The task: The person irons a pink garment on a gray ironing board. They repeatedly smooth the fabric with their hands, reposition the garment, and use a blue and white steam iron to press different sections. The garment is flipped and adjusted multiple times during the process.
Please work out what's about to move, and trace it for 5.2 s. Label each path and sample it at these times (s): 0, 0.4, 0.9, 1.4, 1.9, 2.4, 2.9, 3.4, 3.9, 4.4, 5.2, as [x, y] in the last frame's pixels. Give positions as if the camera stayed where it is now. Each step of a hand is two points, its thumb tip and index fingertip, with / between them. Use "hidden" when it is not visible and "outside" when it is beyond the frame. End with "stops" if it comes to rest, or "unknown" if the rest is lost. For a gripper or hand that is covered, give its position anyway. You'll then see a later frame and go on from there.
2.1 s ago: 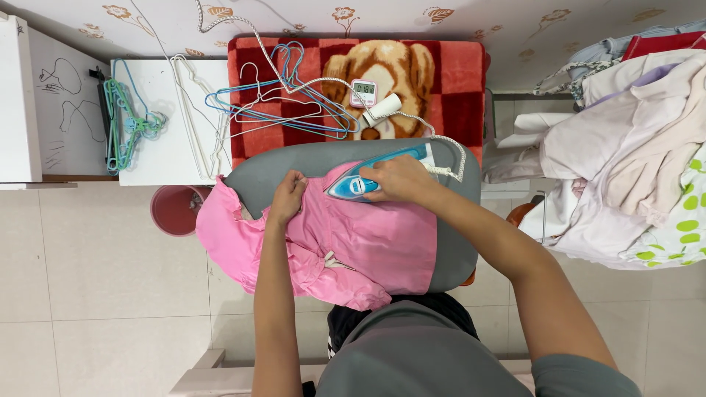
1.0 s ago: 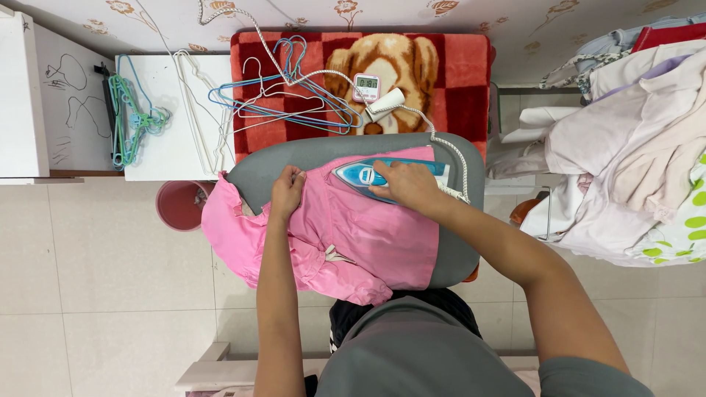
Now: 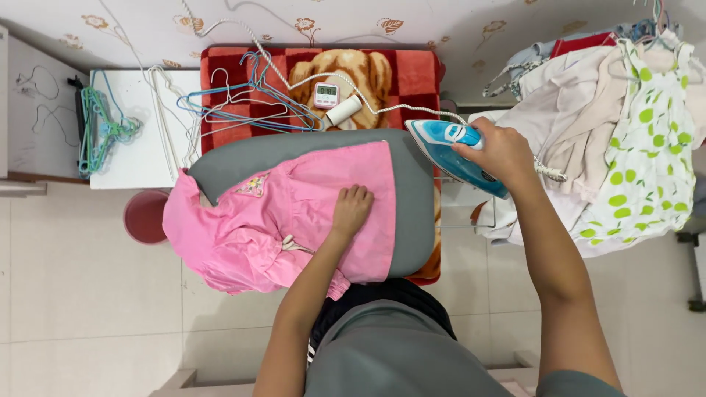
blue and white steam iron: [463, 154] [416, 144] [326, 171] [324, 177] [330, 166] [331, 170] [319, 192] [319, 193] [314, 222] [317, 216] [309, 237]
pink hooded garment: [289, 218] [299, 239] [308, 250] [302, 257] [301, 261] [301, 260] [302, 260] [308, 258] [307, 262] stops
left hand: [366, 201]/[367, 198] [406, 231]/[408, 222] [334, 265]/[322, 280] [289, 278]/[279, 269] [309, 278]/[295, 270] [296, 275]/[293, 267] [331, 287]/[325, 276] [345, 289]/[342, 279] [347, 290]/[345, 281] [302, 287]/[304, 286] [297, 290]/[307, 297]
right hand: [454, 148]/[472, 132] [412, 151]/[417, 126] [340, 201]/[323, 186] [336, 185]/[323, 181] [337, 177]/[331, 168] [340, 177]/[337, 176] [322, 203]/[322, 200] [323, 197]/[319, 195] [324, 229]/[317, 230] [323, 224]/[321, 223] [314, 250]/[315, 247]

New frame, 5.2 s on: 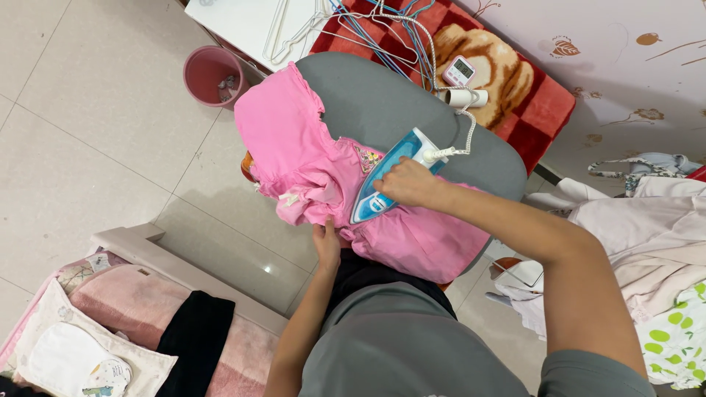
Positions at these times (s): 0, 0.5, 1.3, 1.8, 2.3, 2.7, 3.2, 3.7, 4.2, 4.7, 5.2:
blue and white steam iron: [394, 176] [397, 172] [401, 165] [393, 168] [392, 171] [386, 172] [378, 172] [369, 172] [359, 171] [359, 176] [365, 176]
left hand: [328, 215]/[331, 227] [314, 192]/[304, 199] [309, 194]/[310, 198] [309, 158]/[299, 171] [298, 156]/[297, 162] [293, 157]/[293, 171] [298, 172]/[296, 175] [292, 157]/[283, 164] [289, 154]/[288, 163] [292, 141]/[288, 147] [299, 176]/[290, 182]
right hand: [389, 191]/[392, 188] [393, 184]/[393, 181] [396, 174]/[395, 170] [389, 174]/[389, 171] [384, 197]/[378, 173] [376, 195]/[372, 174] [367, 195]/[365, 171] [355, 192]/[353, 170] [345, 193]/[345, 170] [342, 196]/[343, 173] [350, 193]/[354, 172]

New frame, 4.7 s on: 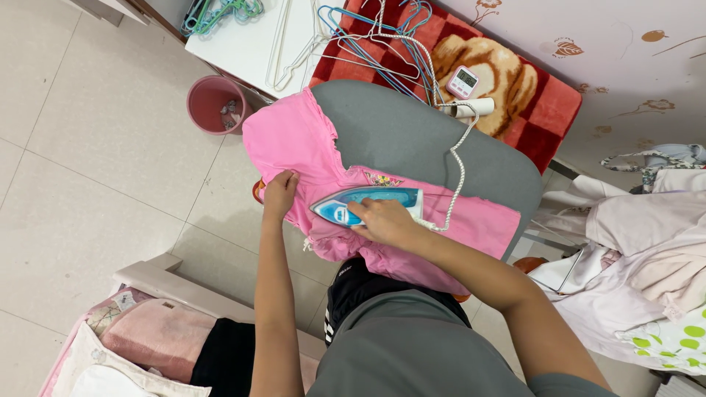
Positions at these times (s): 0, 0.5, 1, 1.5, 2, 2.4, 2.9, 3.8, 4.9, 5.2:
blue and white steam iron: [368, 207] [374, 206] [364, 205] [360, 206] [372, 208] [367, 207] [370, 206] [396, 186] [400, 185] [401, 183]
pink hooded garment: [359, 223] [356, 221] [354, 225] [355, 224] [356, 222] [352, 221] [350, 220] [351, 202] [356, 194] [356, 194]
left hand: [297, 174]/[293, 179] [307, 206]/[299, 213] [305, 219]/[303, 227] [306, 220]/[304, 228] [302, 217]/[303, 219] [294, 179]/[284, 188] [280, 162]/[278, 166] [305, 154]/[300, 133] [330, 145]/[333, 138] [332, 143]/[332, 138]
right hand: [354, 228]/[352, 205] [361, 224]/[363, 202] [354, 230]/[350, 208] [344, 227]/[345, 205] [354, 224]/[360, 202] [352, 223]/[357, 198] [354, 221]/[359, 196] [381, 203]/[386, 180] [380, 199]/[392, 174] [381, 194]/[394, 171]

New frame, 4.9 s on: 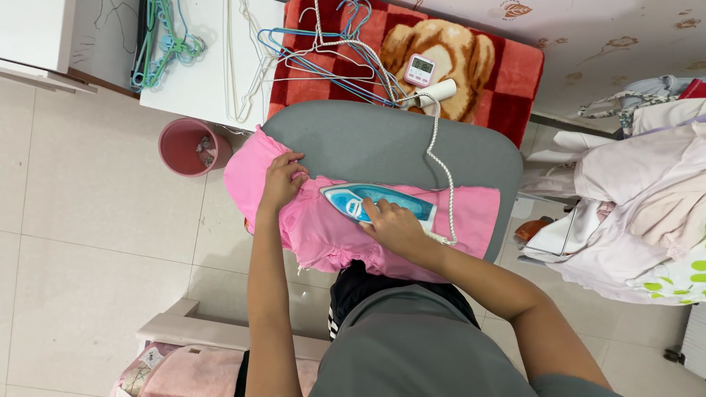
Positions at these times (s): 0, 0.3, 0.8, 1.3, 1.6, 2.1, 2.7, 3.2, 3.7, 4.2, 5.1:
blue and white steam iron: [379, 207] [380, 204] [563, 223] [548, 218] [544, 215] [549, 214] [553, 229] stops
pink hooded garment: [342, 221] [341, 221] [360, 215] [360, 219] [354, 219] [354, 215] [358, 219] [386, 205] [389, 185] [385, 183] [387, 172]
left hand: [304, 178]/[305, 172] [305, 176]/[304, 172] [312, 211]/[295, 194] [319, 222]/[300, 206] [292, 235]/[268, 215] [305, 235]/[292, 241] [306, 218]/[309, 222] [292, 172]/[307, 170] [341, 147]/[329, 127] [333, 124]/[338, 122] [380, 147]/[380, 135]
right hand: [363, 227]/[367, 200] [363, 221]/[370, 196] [537, 219]/[554, 202] [557, 212]/[580, 207] [555, 210]/[573, 208] [554, 214]/[584, 210] [482, 236]/[488, 239] [564, 173]/[563, 174] [510, 153]/[526, 140] [496, 182]/[498, 183] [495, 136]/[494, 129]

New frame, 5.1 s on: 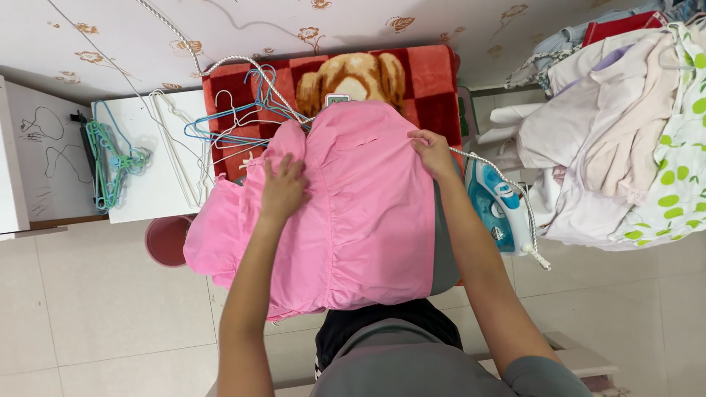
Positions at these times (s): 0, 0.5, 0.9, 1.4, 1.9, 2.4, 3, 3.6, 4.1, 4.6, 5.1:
blue and white steam iron: [498, 207] [498, 207] [498, 207] [498, 207] [498, 207] [496, 208] [511, 225] [416, 244] [388, 250] [382, 249] [444, 222]
pink hooded garment: [325, 215] [320, 208] [320, 205] [322, 210] [325, 214] [324, 217] [316, 224] [320, 235] [318, 235] [317, 233] [317, 227]
left hand: [309, 196]/[305, 186] [299, 184]/[291, 172] [321, 212]/[313, 193] [323, 214]/[310, 194] [326, 243]/[321, 221] [332, 244]/[325, 222] [319, 268]/[303, 255] stops
right hand: [412, 142]/[408, 135] [398, 125]/[401, 117] [418, 188]/[428, 178] [424, 231]/[431, 236] [433, 263]/[436, 267] [498, 204]/[520, 198] [510, 228]/[519, 196] [405, 260]/[407, 234] [379, 270]/[382, 244] [373, 271]/[375, 240] [439, 236]/[438, 212]

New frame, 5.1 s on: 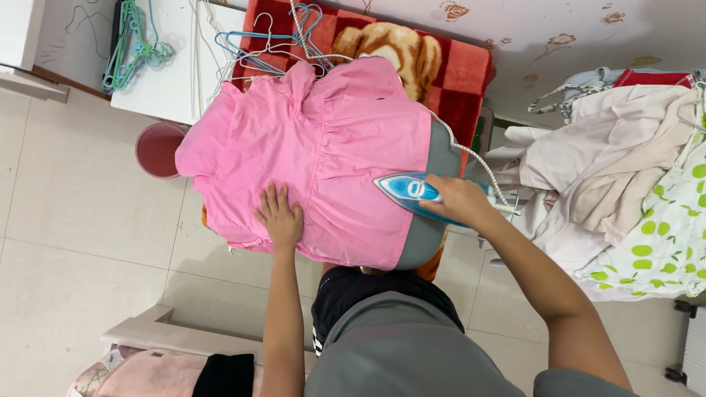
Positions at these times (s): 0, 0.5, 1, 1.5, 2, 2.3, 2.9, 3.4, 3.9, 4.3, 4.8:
blue and white steam iron: [430, 196] [456, 196] [425, 179] [407, 176] [412, 173] [410, 172] [395, 172] [404, 172] [409, 162] [417, 151] [402, 147]
pink hooded garment: [309, 168] [316, 163] [318, 163] [312, 163] [318, 162] [316, 161] [315, 162] [317, 158] [322, 149] stops
left hand: [297, 205]/[284, 185] [357, 227]/[359, 216] [355, 233]/[359, 223] [321, 178]/[306, 179] [323, 163]/[316, 170] [313, 164]/[312, 174] [313, 163]/[311, 175] [307, 146]/[304, 143] [330, 128]/[322, 122] [328, 122]/[321, 119] [325, 122]/[320, 121]
right hand: [421, 205]/[428, 184] [447, 203]/[455, 182] [413, 189]/[422, 172] [393, 189]/[400, 170] [399, 187]/[403, 163] [397, 185]/[401, 163] [380, 190]/[382, 169] [386, 182]/[394, 160] [391, 171]/[399, 148] [403, 161]/[409, 139] [387, 161]/[392, 137]

